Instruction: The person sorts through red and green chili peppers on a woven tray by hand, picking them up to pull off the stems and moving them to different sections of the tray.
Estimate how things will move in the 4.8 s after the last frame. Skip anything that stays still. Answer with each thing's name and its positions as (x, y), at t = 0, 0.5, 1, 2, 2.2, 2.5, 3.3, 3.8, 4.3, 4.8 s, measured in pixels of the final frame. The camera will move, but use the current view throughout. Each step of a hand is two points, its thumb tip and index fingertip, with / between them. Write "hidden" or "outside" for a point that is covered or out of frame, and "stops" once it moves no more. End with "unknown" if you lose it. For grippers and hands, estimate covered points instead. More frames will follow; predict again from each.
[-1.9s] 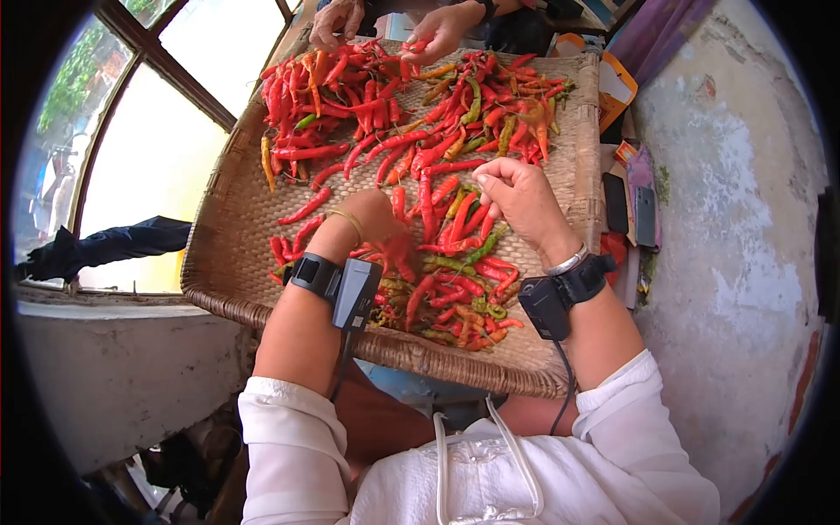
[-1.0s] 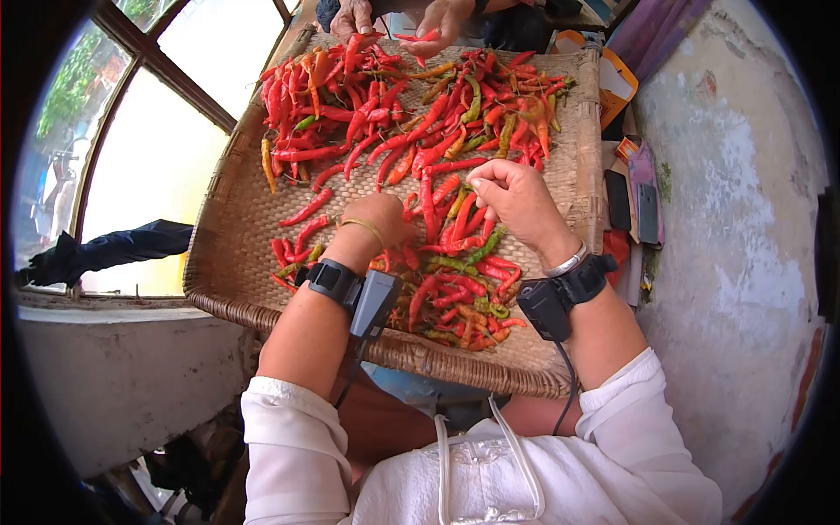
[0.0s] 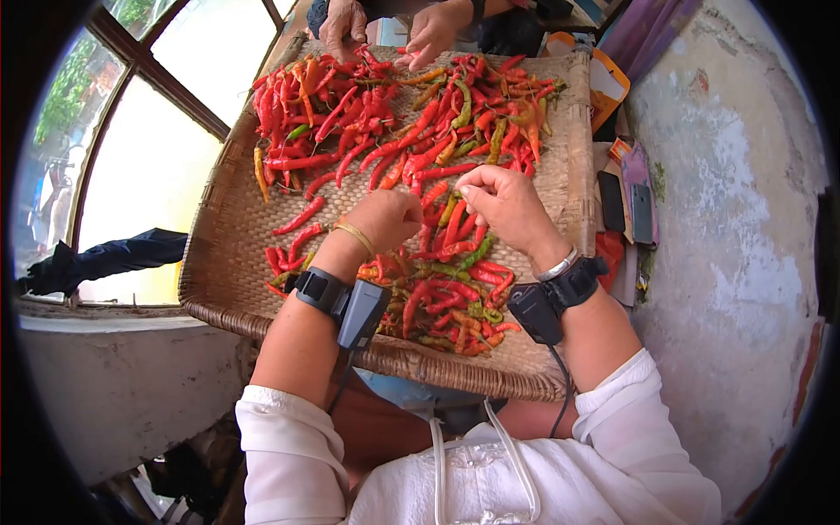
short red chili pepper: hidden hidden hidden (470, 219) (456, 226) (447, 242) (442, 249) (441, 252) hidden hidden
left hand: (418, 230)/(412, 220) (421, 224)/(425, 203) (420, 205)/(420, 203) (448, 259)/(448, 243) (443, 258)/(444, 245) (440, 238)/(435, 228) (430, 302)/(412, 291) (423, 245)/(419, 247) (412, 259)/(410, 252) (421, 283)/(422, 271)
right hand: (464, 189)/(463, 191) (466, 188)/(464, 192) (463, 191)/(463, 195) (473, 157)/(471, 136) (468, 247)/(468, 237) (465, 239)/(467, 231) (444, 241)/(442, 233) (440, 245)/(434, 240) (480, 152)/(478, 148) (461, 248)/(436, 245)

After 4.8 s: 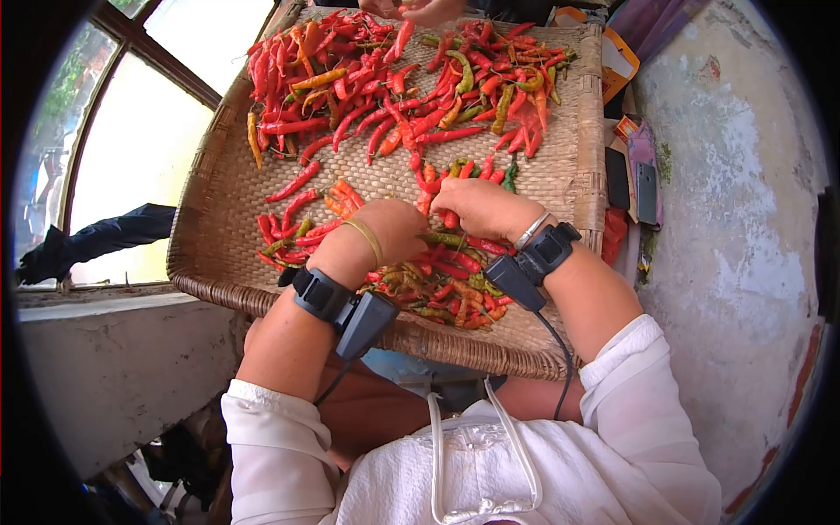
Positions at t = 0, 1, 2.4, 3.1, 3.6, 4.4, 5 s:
broad red chili pepper: hidden (431, 191) (414, 108) hidden hidden hidden hidden
orange-red chili pepper: hidden hidden (428, 184) (428, 184) (428, 184) (449, 153) hidden
left hand: (421, 251)/(423, 239) (427, 202)/(431, 180) (421, 129)/(422, 130) (425, 188)/(421, 175) (427, 215)/(406, 202) (410, 172)/(407, 157) (424, 157)/(431, 119)
right hand: (465, 216)/(438, 212) (459, 157)/(457, 136) (454, 143)/(455, 147) (461, 180)/(463, 181) (449, 173)/(451, 166) (471, 131)/(470, 134) (496, 139)/(506, 126)

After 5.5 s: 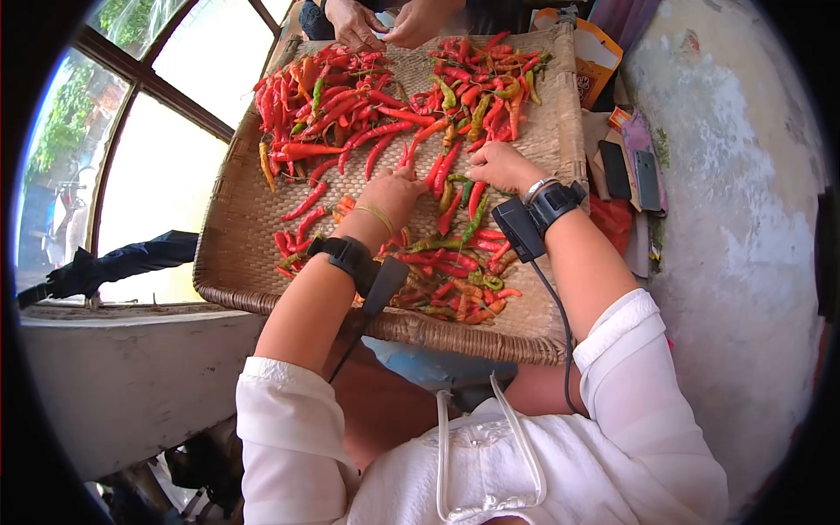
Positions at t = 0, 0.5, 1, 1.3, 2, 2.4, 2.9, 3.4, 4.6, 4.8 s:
red chili pepper: hidden (434, 192) (410, 186) (418, 167) (428, 161) hidden hidden hidden hidden hidden
long red chili pepper: hidden hidden hidden hidden hidden (417, 189) (424, 170) (424, 189) (402, 172) (405, 172)
left hand: (402, 199)/(423, 189) (405, 223)/(406, 208) (396, 196)/(399, 186) (414, 201)/(417, 185) (420, 199)/(418, 205) (391, 180)/(392, 157) (407, 173)/(406, 165) (409, 207)/(402, 208) (387, 178)/(385, 186) (390, 177)/(391, 183)
right hand: (472, 181)/(474, 173) (452, 230)/(448, 219) (447, 197)/(437, 186) (439, 174)/(442, 174) (454, 133)/(447, 140) (455, 133)/(446, 134) (430, 166)/(431, 147) (443, 163)/(445, 163) (445, 175)/(450, 171) (445, 176)/(451, 172)

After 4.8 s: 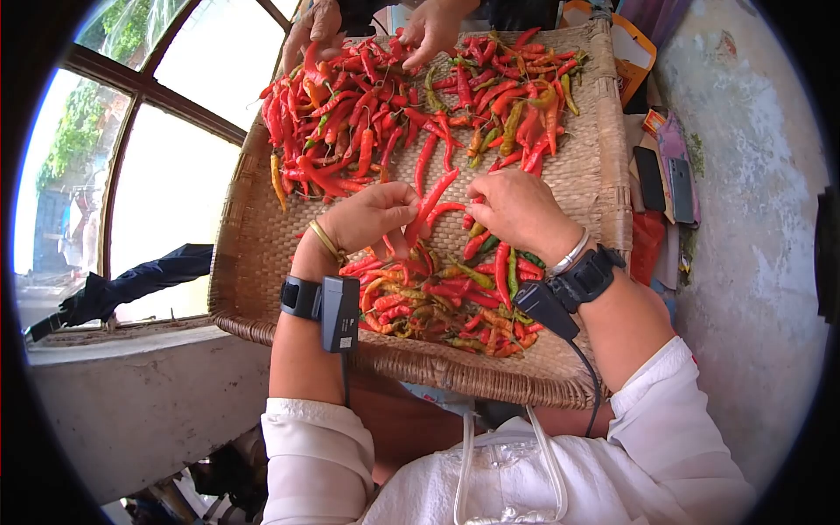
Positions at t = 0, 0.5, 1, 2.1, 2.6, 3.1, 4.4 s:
long red chili pepper: (432, 201) (402, 133) (402, 133) (402, 133) (402, 133) hidden hidden
red chili pepper: hidden hidden hidden (466, 219) (462, 167) hidden hidden
dark green chili pepper: (488, 244) (488, 244) (488, 244) (488, 244) (488, 244) (488, 244) (468, 210)
left hand: (415, 209)/(416, 216) (413, 215)/(398, 214) (415, 248)/(400, 240) (456, 235)/(448, 227) (471, 270)/(453, 256) (451, 250)/(437, 247) (463, 205)/(460, 217)
right hand: (477, 206)/(484, 201) (476, 203)/(485, 199) (479, 213)/(489, 206) (489, 215)/(487, 211) (467, 173)/(465, 177) (486, 196)/(488, 185) (469, 169)/(480, 186)

